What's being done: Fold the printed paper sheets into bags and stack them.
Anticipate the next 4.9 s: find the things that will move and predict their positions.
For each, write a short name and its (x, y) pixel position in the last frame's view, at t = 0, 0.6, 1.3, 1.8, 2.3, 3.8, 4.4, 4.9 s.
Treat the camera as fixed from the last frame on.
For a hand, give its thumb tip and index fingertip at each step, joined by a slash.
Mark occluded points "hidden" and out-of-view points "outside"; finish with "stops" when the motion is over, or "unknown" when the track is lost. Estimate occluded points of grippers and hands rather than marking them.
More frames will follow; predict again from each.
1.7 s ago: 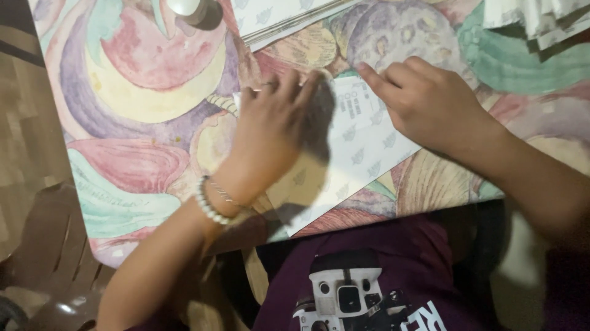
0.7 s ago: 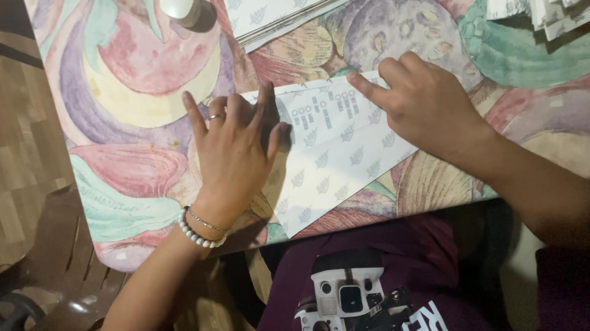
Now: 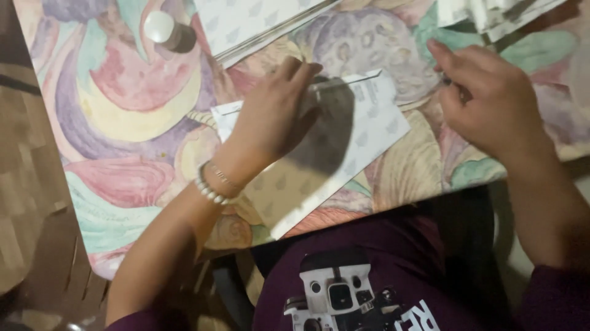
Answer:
leaf-printed white paper sheet: (318, 145) (389, 86) (371, 69) (335, 111) (370, 52) (328, 74) (331, 76) (326, 79)
left hand: (313, 112)/(314, 76) (337, 77)/(327, 76) (274, 122)/(287, 111) (236, 170)/(150, 52) (218, 104)/(226, 91) (212, 97)/(213, 80) (220, 114)/(227, 96) (218, 110)/(227, 95)
right hand: (457, 87)/(427, 47) (464, 87)/(515, 14) (371, 116)/(384, 86) (401, 85)/(335, 9) (453, 54)/(460, 28) (380, 77)/(394, 29) (376, 82)/(388, 38) (371, 83)/(389, 37)

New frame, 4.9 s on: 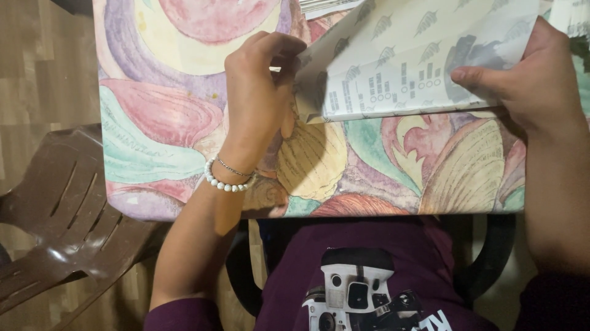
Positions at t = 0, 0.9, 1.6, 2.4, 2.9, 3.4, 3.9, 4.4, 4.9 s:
leaf-printed white paper sheet: (410, 60) (404, 63) (414, 63) (424, 71) (409, 73) (405, 74) (402, 75) (405, 79) (421, 73)
left hand: (286, 65)/(304, 50) (294, 66)/(306, 54) (313, 92)/(321, 93) (323, 122)/(326, 120) (320, 120)/(323, 120) (316, 119)/(322, 121) (313, 122)/(322, 120) (312, 130)/(315, 133) (312, 134)/(320, 129)
right hand: (450, 77)/(485, 31) (458, 61)/(509, 27) (347, 168)/(351, 129) (365, 120)/(354, 113) (428, 104)/(424, 98) (435, 103)/(433, 97) (449, 103)/(444, 95) (453, 110)/(446, 100) (354, 126)/(339, 89)

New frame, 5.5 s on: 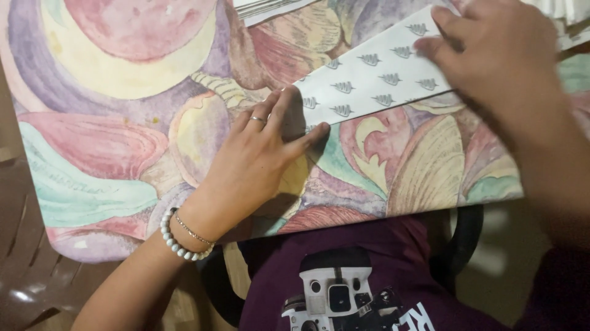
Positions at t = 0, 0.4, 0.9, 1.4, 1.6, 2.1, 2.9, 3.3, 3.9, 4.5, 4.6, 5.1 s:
leaf-printed white paper sheet: (369, 78) (364, 73) (363, 77) (370, 80) (368, 80) (366, 79) (360, 76) (359, 69) (348, 75) (343, 77) (347, 75) (357, 81)
left hand: (270, 153)/(329, 124) (304, 144)/(306, 140) (304, 138)/(310, 131) (290, 140)/(298, 140) (290, 142)/(302, 135) (283, 147)/(341, 118) (279, 136)/(311, 114) (277, 144)/(314, 118) (277, 154)/(319, 118) (263, 149)/(316, 115) (266, 146)/(316, 114) (308, 172)/(306, 121)
right hand: (412, 46)/(430, 19) (388, 109)/(381, 100) (422, 98)/(418, 93) (427, 108)/(421, 98) (390, 119)/(370, 76) (395, 44)/(400, 52) (425, 97)/(417, 91) (331, 107)/(319, 76) (373, 59)/(377, 54) (342, 64)/(337, 72) (368, 46)/(376, 69) (405, 42)/(405, 27)

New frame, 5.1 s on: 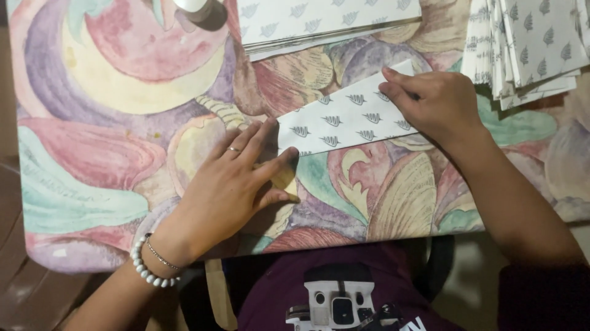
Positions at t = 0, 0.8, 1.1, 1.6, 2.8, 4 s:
leaf-printed white paper sheet: (341, 118) (335, 130) (338, 129) (352, 134) (355, 138) (367, 132)
left hand: (291, 196)/(293, 149) (287, 212)/(290, 155) (289, 210)/(271, 142) (303, 186)/(286, 143) (312, 200)/(293, 151) (296, 192)/(303, 136)
right hand: (383, 89)/(384, 77) (360, 95)/(355, 87) (372, 87)/(374, 81) (387, 90)/(387, 76) (382, 99)/(376, 76) (422, 86)/(413, 88)

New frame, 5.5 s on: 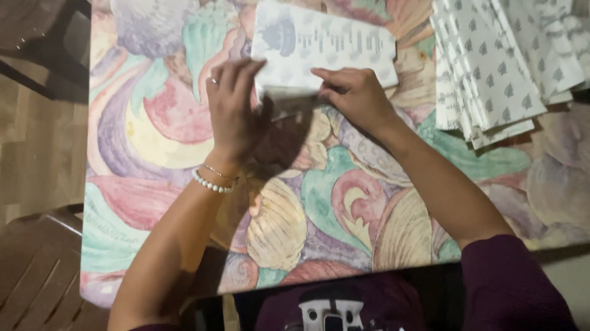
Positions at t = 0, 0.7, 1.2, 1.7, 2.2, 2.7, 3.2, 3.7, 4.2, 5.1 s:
leaf-printed white paper sheet: (323, 48) (325, 51) (322, 56) (323, 56) (325, 58) (332, 59) (350, 99) (322, 79) (328, 64) (328, 65)
left hand: (264, 92)/(265, 66) (278, 98)/(280, 98) (294, 105)/(283, 97) (280, 104)/(285, 110) (293, 88)/(293, 95) (298, 95)/(284, 95) (264, 70)/(292, 86) (280, 83)/(279, 73) (267, 72)/(262, 82) (261, 81)/(252, 60)
right hand: (320, 96)/(314, 86) (310, 106)/(315, 101) (319, 82)/(318, 83) (319, 91)/(316, 85) (314, 99)/(315, 96) (324, 93)/(324, 93) (357, 119)/(341, 104) (368, 105)/(434, 54) (389, 90)/(430, 38) (381, 96)/(432, 42)

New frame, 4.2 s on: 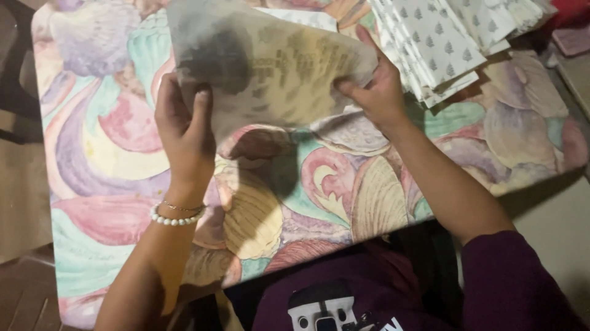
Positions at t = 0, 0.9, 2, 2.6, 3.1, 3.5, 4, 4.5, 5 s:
leaf-printed white paper sheet: (267, 69) (269, 70) (266, 79) (270, 77) (273, 79) (275, 79) (273, 77) (253, 77) (249, 77)
left hand: (202, 87)/(199, 97) (203, 96)/(191, 78) (196, 98)/(197, 93) (201, 99)/(201, 89) (193, 95)/(199, 91) (192, 93)/(199, 94) (195, 100)/(199, 98) (193, 101)/(196, 92) (192, 101)/(199, 93)
right hand: (333, 84)/(361, 28) (329, 91)/(364, 32) (328, 92)/(340, 72) (329, 96)/(337, 75) (329, 99)/(333, 76) (325, 102)/(328, 88) (325, 99)/(343, 85) (281, 47)/(280, 20) (277, 42)/(281, 37)

